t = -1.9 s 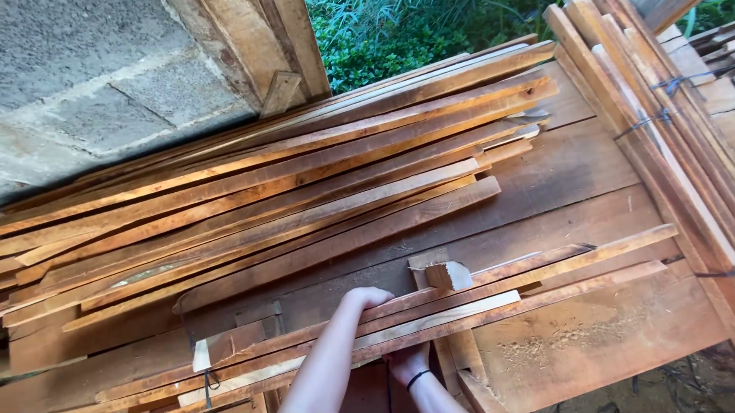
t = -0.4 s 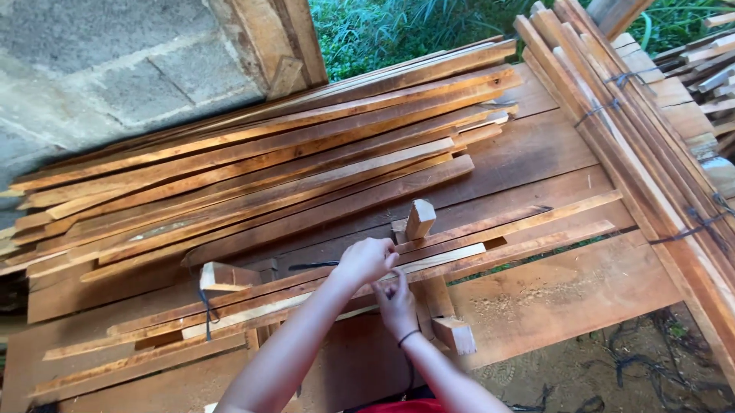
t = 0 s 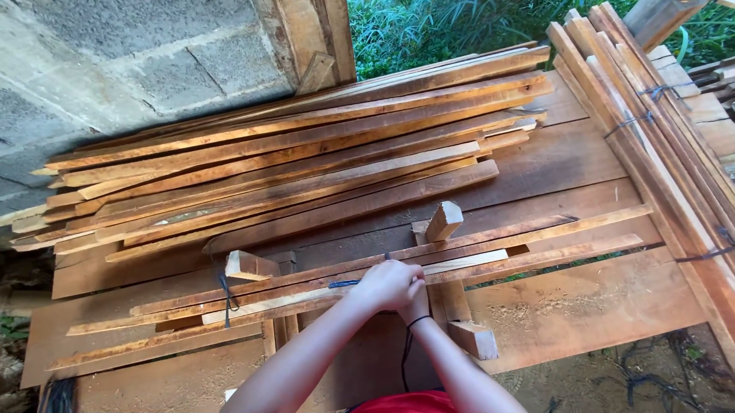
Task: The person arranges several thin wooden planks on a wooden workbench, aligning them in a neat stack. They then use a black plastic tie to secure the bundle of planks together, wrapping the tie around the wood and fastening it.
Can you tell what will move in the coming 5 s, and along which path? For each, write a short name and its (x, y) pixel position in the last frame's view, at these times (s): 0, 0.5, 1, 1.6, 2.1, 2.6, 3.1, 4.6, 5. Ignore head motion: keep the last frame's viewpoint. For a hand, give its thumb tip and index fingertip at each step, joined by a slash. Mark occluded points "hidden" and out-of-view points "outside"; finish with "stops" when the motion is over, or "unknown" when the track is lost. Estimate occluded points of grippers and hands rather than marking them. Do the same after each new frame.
black plastic tie: (385, 273) (392, 266) (391, 260) (388, 242) (394, 237) (393, 229) (410, 229) (396, 253) (403, 251)
left hand: (417, 280)/(416, 275) (383, 269)/(386, 254) (386, 259)/(392, 261) (383, 249)/(389, 254) (371, 218)/(375, 224) (392, 215)/(394, 220) (425, 221)/(430, 216) (391, 253)/(391, 255) (393, 248)/(386, 252)
right hand: (389, 283)/(393, 276) (398, 269)/(396, 267) (400, 259)/(394, 255) (387, 269)/(386, 267) (398, 259)/(394, 259) (403, 255)/(402, 252) (393, 253)/(392, 254) (393, 262)/(390, 260) (411, 238)/(403, 241)

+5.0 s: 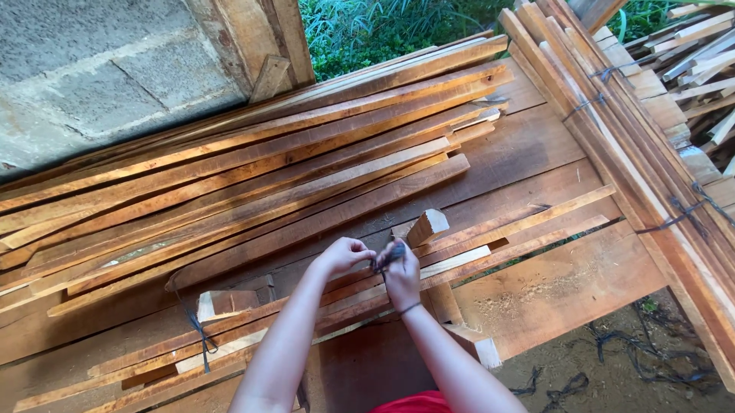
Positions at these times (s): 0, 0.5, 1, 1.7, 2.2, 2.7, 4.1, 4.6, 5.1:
black plastic tie: (384, 259) (378, 283) (381, 292) (381, 292) (358, 275) (362, 264) (369, 247) (374, 247) (377, 262)
left hand: (373, 255)/(366, 260) (370, 238)/(365, 244) (370, 237)/(366, 244) (368, 244)/(365, 251) (363, 247)/(361, 251) (364, 246)/(361, 253) (355, 255)/(351, 244) (370, 261)/(373, 258) (371, 259)/(374, 262)
right hand: (391, 247)/(383, 251) (394, 318)/(392, 322) (382, 336)/(380, 335) (387, 322)/(390, 326) (379, 246)/(391, 230) (373, 277)/(369, 271) (371, 253)/(370, 255) (372, 250)/(371, 252) (373, 251)/(378, 250)

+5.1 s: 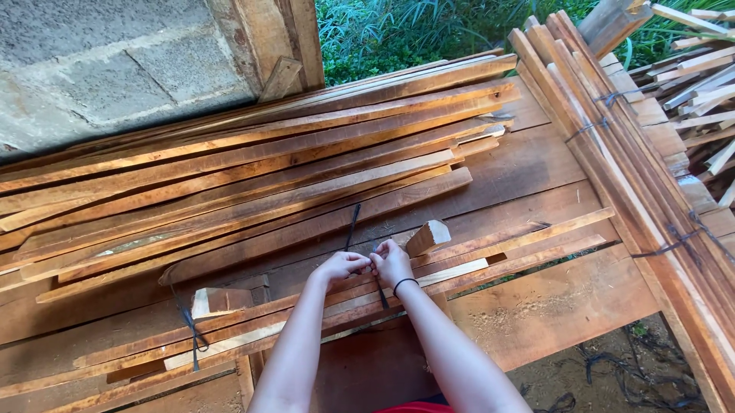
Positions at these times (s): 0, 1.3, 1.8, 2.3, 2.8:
left hand: (368, 262)/(370, 266) (368, 262)/(371, 267) (366, 254)/(362, 266) (360, 248)/(359, 253) (347, 246)/(340, 256)
right hand: (370, 255)/(375, 254) (371, 269)/(375, 266) (370, 266)/(364, 262) (377, 289)/(370, 283) (365, 280)/(367, 268)

